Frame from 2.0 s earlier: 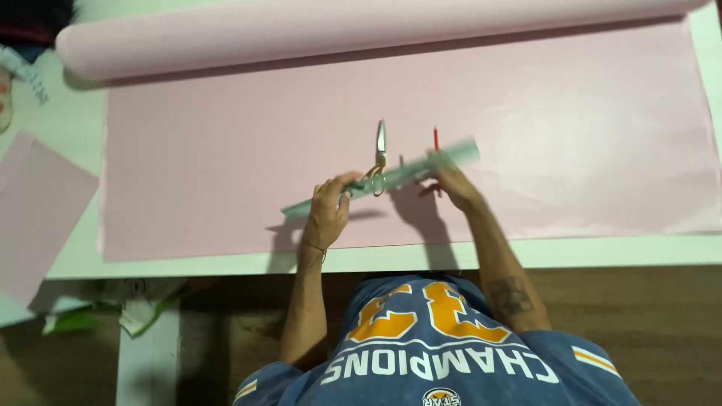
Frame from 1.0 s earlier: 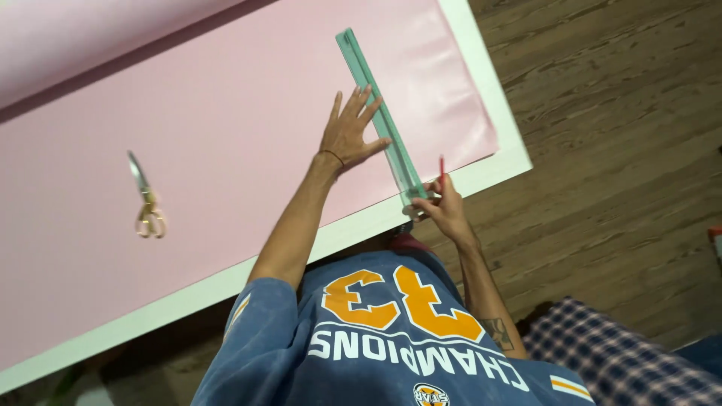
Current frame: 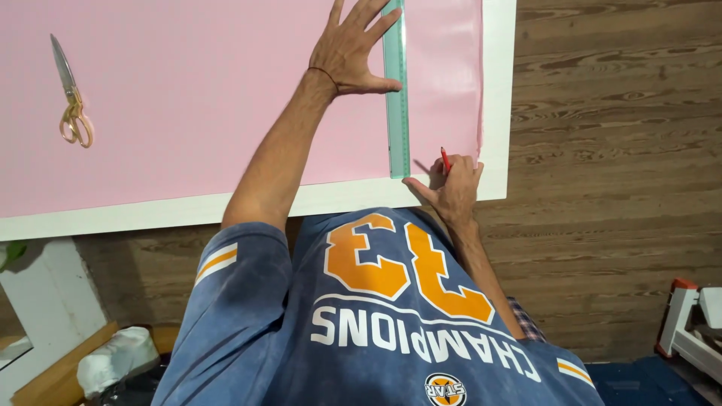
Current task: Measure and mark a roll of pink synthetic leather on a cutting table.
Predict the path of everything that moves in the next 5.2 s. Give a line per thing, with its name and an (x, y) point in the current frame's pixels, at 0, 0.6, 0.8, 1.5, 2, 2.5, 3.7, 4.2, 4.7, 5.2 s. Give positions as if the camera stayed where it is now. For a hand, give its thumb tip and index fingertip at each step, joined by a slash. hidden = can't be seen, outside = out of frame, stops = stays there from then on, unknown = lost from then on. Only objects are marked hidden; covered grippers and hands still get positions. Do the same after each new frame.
green transparent ruler: (396, 70) (395, 70) (397, 70) (396, 57) (408, 62) (408, 47) (410, 37) (409, 40) (408, 44) (415, 64)
red pencil: (446, 164) (447, 165) (448, 166) (517, 95) outside outside outside outside outside (540, 146)
left hand: (406, 95)/(401, 13) (407, 100)/(399, 11) (407, 100)/(399, 10) (403, 106)/(405, 19) (410, 106)/(418, 22) (412, 92)/(414, 14) (418, 81)/(415, 5) (413, 83)/(414, 5) (411, 86)/(415, 7) (419, 93)/(421, 14)
right hand: (403, 183)/(435, 163) (404, 184)/(434, 169) (405, 185)/(434, 170) (514, 61)/(588, 38) outside outside outside outside outside (549, 105)/(540, 100)

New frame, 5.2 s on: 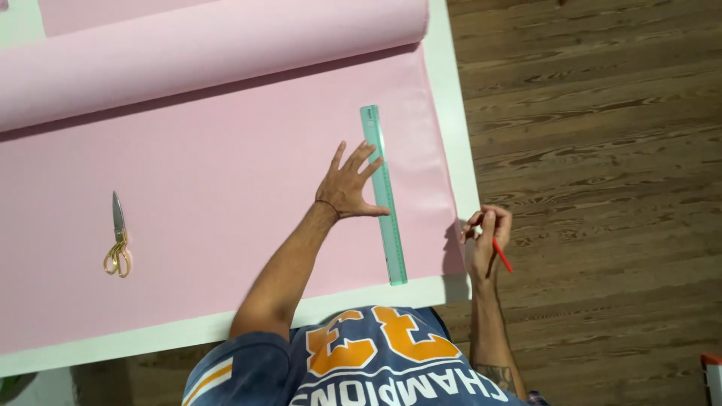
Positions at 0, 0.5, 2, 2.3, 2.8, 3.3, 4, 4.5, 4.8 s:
green transparent ruler: (384, 194) (384, 238) (342, 213) (342, 215) (337, 213) (341, 210) (332, 190) (321, 168) (312, 134)
red pencil: (495, 244) (487, 302) (412, 281) (406, 279) (404, 276) (406, 274) (453, 239) (397, 131) (380, 112)
left hand: (390, 215)/(382, 159) (386, 219)/(376, 166) (370, 211)/(356, 152) (372, 207)/(357, 148) (371, 200)/(352, 146) (371, 198)/(353, 144) stops
right hand: (493, 212)/(486, 208) (483, 270)/(472, 265) (391, 278)/(408, 258) (384, 272)/(404, 256) (385, 266)/(408, 251) (385, 265)/(410, 248) (442, 213)/(442, 214) (380, 116)/(387, 117) (363, 98)/(373, 101)

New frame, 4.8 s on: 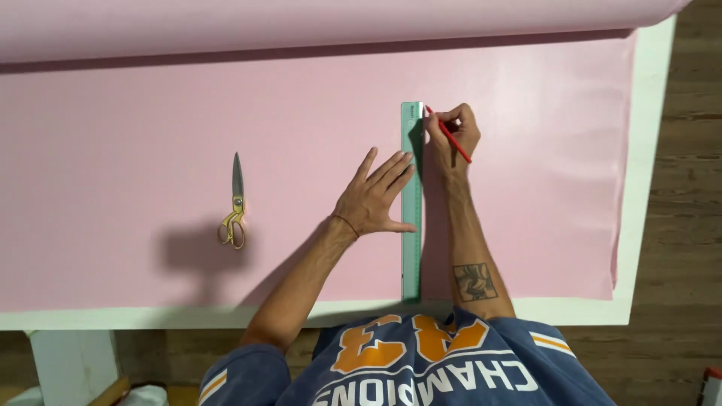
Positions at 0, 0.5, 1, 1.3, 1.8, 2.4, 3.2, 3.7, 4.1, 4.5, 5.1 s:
green transparent ruler: (412, 200) (406, 150) (409, 138) (410, 139) (420, 161) (417, 281) (417, 281) (400, 236) (390, 229) (393, 211) (388, 210)
red pencil: (448, 134) (441, 131) (440, 129) (441, 130) (462, 133) (504, 304) (453, 270) (503, 214) (469, 238) (405, 239) (406, 234)
gold-handled scissors: (237, 204) (237, 204) (237, 204) (237, 204) (237, 204) (237, 204) (445, 262) (492, 234) (599, 260) stops
left hand: (418, 229)/(414, 167) (418, 217)/(412, 157) (417, 214)/(412, 154) (417, 214)/(412, 155) (418, 220)/(414, 158) (310, 193)/(287, 169) (423, 249)/(426, 222) (401, 234)/(400, 186) (385, 240)/(383, 188) (385, 231)/(386, 178) (387, 214)/(387, 149)
right hand: (433, 114)/(444, 120) (428, 107)/(439, 114) (427, 104)/(436, 114) (430, 106)/(439, 116) (448, 107)/(456, 118) (504, 271)/(492, 268) (438, 257)/(431, 244) (483, 224)/(489, 216) (447, 247)/(459, 237) (388, 271)/(406, 231) (389, 260)/(411, 227)

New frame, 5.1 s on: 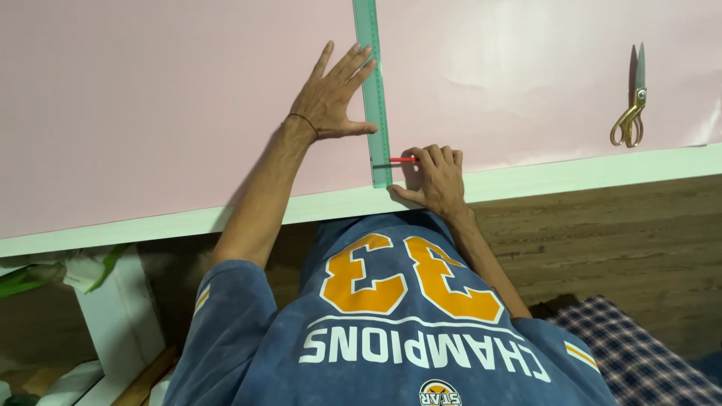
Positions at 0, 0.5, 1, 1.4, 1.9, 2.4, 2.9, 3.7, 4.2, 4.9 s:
green transparent ruler: (372, 86) (374, 81) (367, 69) (357, 44) outside outside outside outside (373, 91) (342, 68)
red pencil: (404, 160) (405, 159) (440, 173) (501, 95) (419, 2) (413, 4) (413, 4) (408, 14) (527, 159) (466, 168)
left hand: (381, 136)/(375, 62) (382, 131)/(374, 57) (381, 135)/(375, 58) (383, 138)/(379, 70) (391, 137)/(389, 67) (391, 126)/(388, 61) (390, 127)/(387, 60) (394, 139)/(390, 73) (373, 167)/(373, 93) (345, 139)/(333, 89)
right hand: (388, 190)/(409, 152) (387, 188)/(409, 150) (423, 161)/(440, 153) (505, 60)/(483, 65) outside outside outside outside (533, 135)/(549, 132) (476, 145)/(468, 145)

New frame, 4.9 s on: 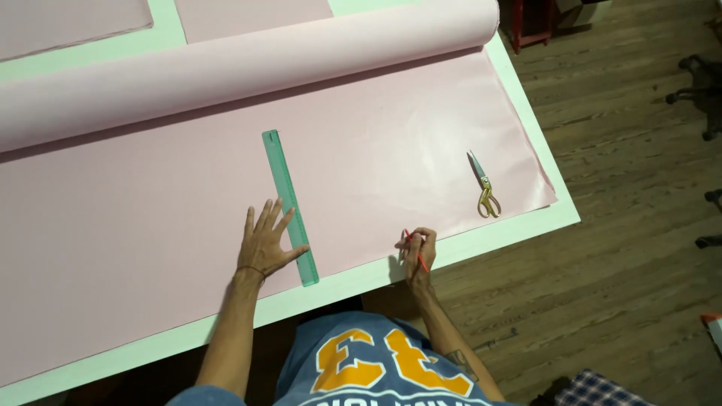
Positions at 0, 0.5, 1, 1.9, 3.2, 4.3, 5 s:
green transparent ruler: (290, 208) (251, 219) (268, 217) (294, 198) (294, 194) (300, 186) (298, 178)
red pencil: (417, 251) (431, 232) (478, 228) (349, 265) (384, 255) (312, 137) (308, 129)
left hand: (310, 248)/(294, 209) (280, 251)/(254, 222) (292, 256)/(271, 219) (306, 237)/(288, 181) (310, 232)/(288, 177) (315, 229)/(296, 179) (313, 220)/(294, 173)
right hand: (420, 232)/(414, 232) (432, 213)/(426, 213) (489, 204)/(479, 202) (324, 280)/(334, 252) (369, 241)/(368, 238) (298, 123)/(309, 127) (295, 113)/(304, 120)

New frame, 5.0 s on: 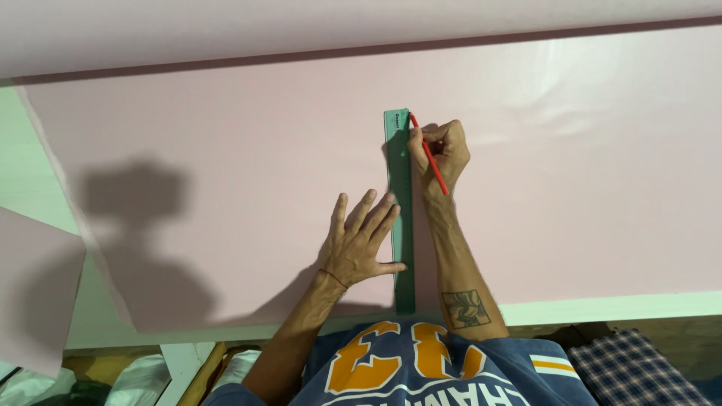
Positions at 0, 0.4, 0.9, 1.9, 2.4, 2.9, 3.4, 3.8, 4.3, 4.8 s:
green transparent ruler: (400, 210) (400, 209) (402, 210) (386, 267) (399, 279) (396, 285) (411, 285) stops
red pencil: (429, 152) (430, 152) (426, 153) (595, 321) (574, 356) (455, 377) (459, 354) (461, 351) (460, 351) (471, 373)
left hand: (408, 266)/(398, 207) (408, 263)/(399, 205) (408, 263)/(399, 205) (393, 307)/(378, 251) (410, 319)/(392, 261) (402, 328)/(391, 268) (414, 313)/(407, 239) (415, 313)/(406, 239) (415, 314)/(408, 243) (413, 318)/(411, 256)
right hand: (416, 126)/(426, 138) (418, 124)/(428, 136) (414, 127)/(424, 139) (592, 293)/(597, 291) (585, 328)/(571, 316) (424, 372)/(435, 350) (424, 354)/(451, 326) (424, 351)/(452, 325) (424, 353)/(453, 326) (445, 364)/(460, 339)

